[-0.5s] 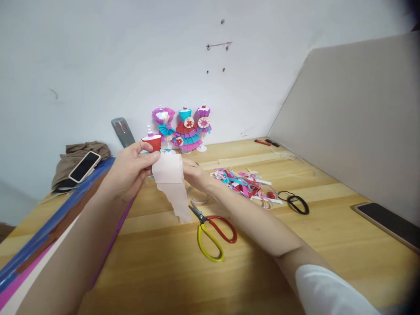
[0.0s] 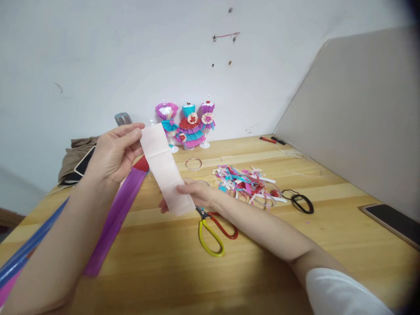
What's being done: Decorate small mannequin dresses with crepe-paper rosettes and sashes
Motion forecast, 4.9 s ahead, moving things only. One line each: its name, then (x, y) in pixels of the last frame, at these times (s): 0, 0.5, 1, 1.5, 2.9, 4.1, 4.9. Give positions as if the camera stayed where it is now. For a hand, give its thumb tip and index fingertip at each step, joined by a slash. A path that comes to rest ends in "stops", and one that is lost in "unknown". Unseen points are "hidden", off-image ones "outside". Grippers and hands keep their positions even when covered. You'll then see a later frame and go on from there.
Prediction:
pale pink crepe-paper strip: (165, 170) (159, 166) (160, 181) (159, 180) (191, 195) (188, 191) (203, 169)
left hand: (143, 131)/(143, 128) (137, 132)/(130, 125) (131, 156)/(129, 148) (137, 158)/(131, 147) (166, 205)/(170, 186) (195, 191)/(191, 194) (187, 191)/(184, 194)
right hand: (178, 188)/(163, 196) (170, 197)/(169, 194) (179, 206)/(178, 200) (179, 209)/(178, 202) (200, 197)/(197, 197) (197, 173)/(201, 174) (231, 142)/(235, 146)

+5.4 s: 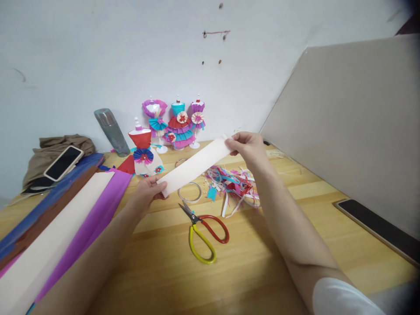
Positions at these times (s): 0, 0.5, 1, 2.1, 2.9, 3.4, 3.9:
pale pink crepe-paper strip: (194, 166) (193, 163) (193, 163) (191, 163) (191, 163) (190, 163) (177, 171)
left hand: (171, 183)/(169, 185) (164, 178)/(161, 182) (165, 180)/(161, 182) (158, 176)/(155, 181) (158, 177)/(157, 180) (154, 175)/(152, 179) (153, 186)/(148, 196)
right hand: (225, 141)/(230, 144) (225, 141)/(231, 145) (226, 142)/(231, 145) (225, 145)/(228, 146) (226, 145)/(228, 147) (226, 146)/(228, 147) (203, 153)/(206, 154)

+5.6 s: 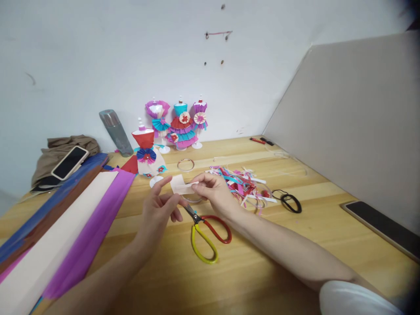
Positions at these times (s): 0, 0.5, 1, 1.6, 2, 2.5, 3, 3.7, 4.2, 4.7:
pale pink crepe-paper strip: (180, 185) (182, 177) (182, 177) (182, 179) (182, 177) (183, 175) (183, 176) (182, 179) (181, 179) (184, 188)
left hand: (182, 194)/(173, 180) (178, 171)/(176, 177) (180, 166)/(179, 172) (178, 165)/(178, 170) (178, 167)/(177, 171) (178, 170)/(175, 173) (178, 171)/(176, 173) (176, 173)/(181, 167) (173, 171)/(179, 174) (175, 172)/(175, 174)
right hand: (190, 186)/(192, 185) (189, 169)/(189, 168) (189, 165)/(192, 167) (188, 167)/(191, 170) (189, 168)/(192, 170) (189, 172)/(195, 174) (190, 172)/(198, 169) (192, 171)/(188, 167) (192, 170)/(187, 170) (191, 170)/(191, 171)

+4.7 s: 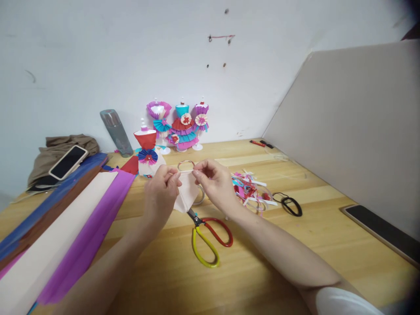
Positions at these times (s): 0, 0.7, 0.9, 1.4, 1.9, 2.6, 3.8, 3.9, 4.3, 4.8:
left hand: (178, 173)/(177, 176) (178, 172)/(177, 175) (188, 178)/(186, 174) (189, 179)/(186, 184) (187, 178)/(187, 182) (186, 178)/(192, 184) (189, 178)/(183, 168) (189, 179)/(183, 170) (187, 178)/(185, 178) (185, 175)/(181, 175)
right hand: (193, 171)/(194, 172) (197, 174)/(200, 176) (194, 177)/(198, 180) (192, 179)/(189, 173) (199, 170)/(194, 166) (189, 176)/(191, 174) (191, 175)/(195, 177) stops

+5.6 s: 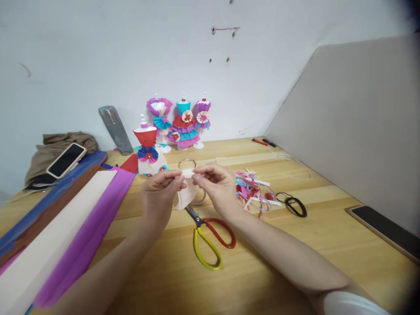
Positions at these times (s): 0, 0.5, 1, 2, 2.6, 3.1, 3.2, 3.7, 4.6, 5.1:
pale pink crepe-paper strip: (186, 188) (186, 184) (186, 186) (186, 182) (186, 180) (186, 181) (186, 180) (185, 181) (185, 176) (183, 176)
left hand: (185, 177)/(182, 171) (181, 177)/(187, 174) (180, 176)/(183, 177) (185, 177)/(181, 177) (186, 177)/(182, 176) (183, 177)/(183, 170) (182, 176)/(184, 170) (179, 175)/(186, 176) (180, 177)/(181, 180) (180, 176)/(183, 180)

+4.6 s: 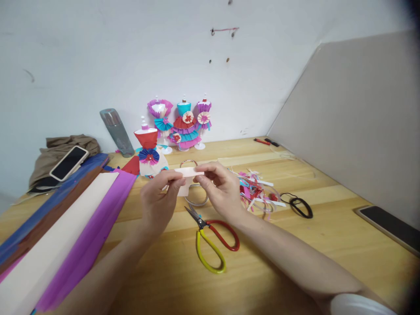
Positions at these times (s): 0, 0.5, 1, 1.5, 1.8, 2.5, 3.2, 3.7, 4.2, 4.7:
left hand: (181, 178)/(183, 181) (181, 177)/(184, 182) (196, 189)/(188, 169) (188, 180)/(188, 177) (187, 179)/(187, 174) (186, 178)/(184, 175) (182, 177)/(186, 172) (182, 177)/(187, 178) (180, 177)/(181, 178) (185, 177)/(183, 175)
right hand: (197, 176)/(194, 171) (197, 177)/(193, 177) (200, 176)/(197, 178) (197, 177)/(197, 177) (196, 175)/(199, 176) (194, 177)/(200, 178) (195, 177)/(190, 172) (196, 175)/(190, 175) (194, 175)/(194, 177) (193, 176)/(197, 177)

